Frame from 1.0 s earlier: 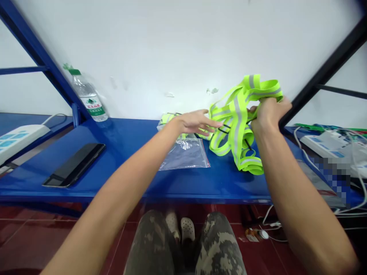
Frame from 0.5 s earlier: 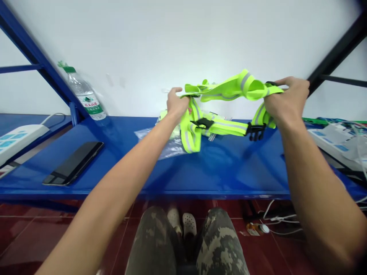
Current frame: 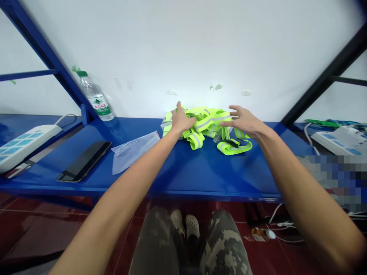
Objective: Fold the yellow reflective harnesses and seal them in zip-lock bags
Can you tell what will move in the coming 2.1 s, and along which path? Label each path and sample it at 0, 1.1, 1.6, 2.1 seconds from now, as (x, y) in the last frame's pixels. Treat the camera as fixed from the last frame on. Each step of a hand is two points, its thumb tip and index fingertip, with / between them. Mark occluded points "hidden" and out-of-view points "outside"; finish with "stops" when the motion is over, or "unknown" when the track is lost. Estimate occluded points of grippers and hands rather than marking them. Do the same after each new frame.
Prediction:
yellow reflective harness: (211, 128) (217, 127) (225, 120) (223, 129)
left hand: (194, 120)/(181, 101) (193, 134)/(198, 123) (198, 132)/(195, 125) (198, 66)/(197, 72)
right hand: (222, 126)/(226, 109) (245, 109)/(248, 112) (282, 81)/(278, 85) (248, 89)/(240, 98)

